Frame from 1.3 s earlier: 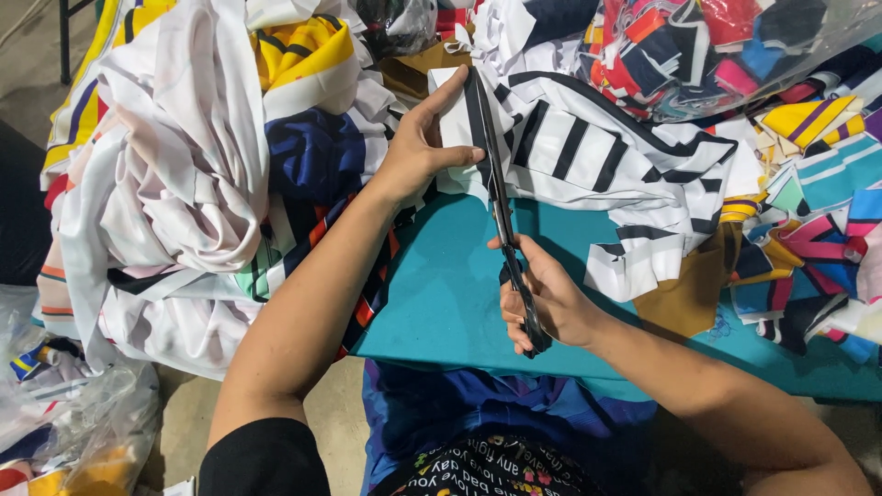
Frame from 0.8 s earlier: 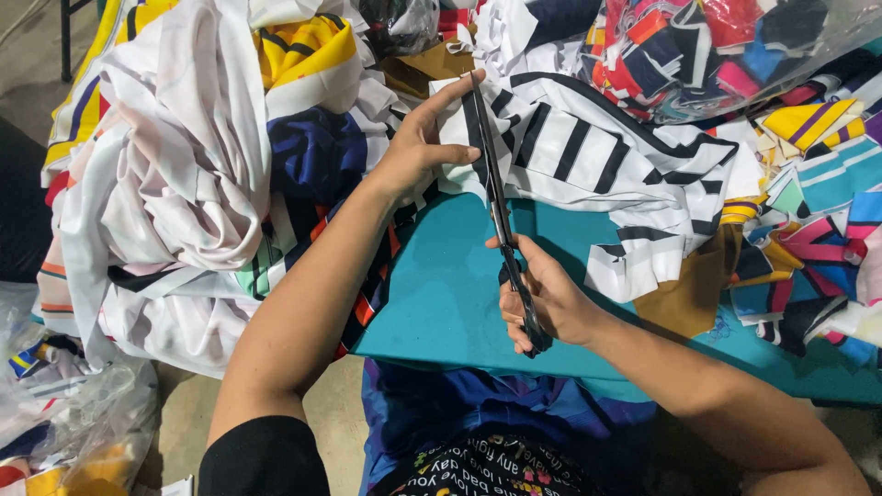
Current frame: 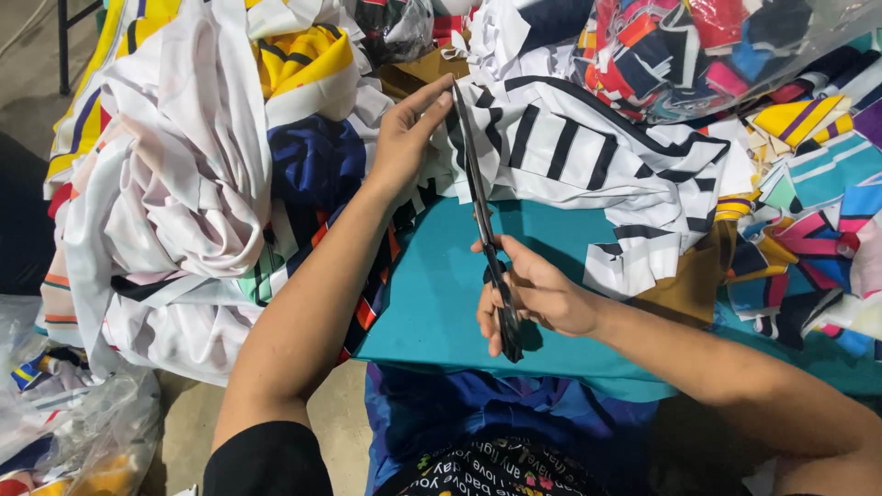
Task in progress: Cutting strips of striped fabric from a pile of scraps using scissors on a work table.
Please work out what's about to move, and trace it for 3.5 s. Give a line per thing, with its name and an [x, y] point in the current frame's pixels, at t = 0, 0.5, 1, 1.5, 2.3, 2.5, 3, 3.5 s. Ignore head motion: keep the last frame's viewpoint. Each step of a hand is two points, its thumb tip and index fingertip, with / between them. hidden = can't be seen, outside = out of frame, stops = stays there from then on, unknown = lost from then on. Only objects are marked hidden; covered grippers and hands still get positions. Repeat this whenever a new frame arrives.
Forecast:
left hand: [446, 100]/[453, 74] [437, 108]/[453, 82] [456, 131]/[452, 77] [471, 146]/[458, 70] [461, 137]/[465, 76] [467, 148]/[465, 76] stops
right hand: [497, 294]/[471, 259] [489, 289]/[469, 260] [507, 287]/[473, 260] [516, 294]/[479, 254] [498, 279]/[480, 252] [496, 280]/[480, 251] [500, 286]/[483, 250] [491, 292]/[478, 249]

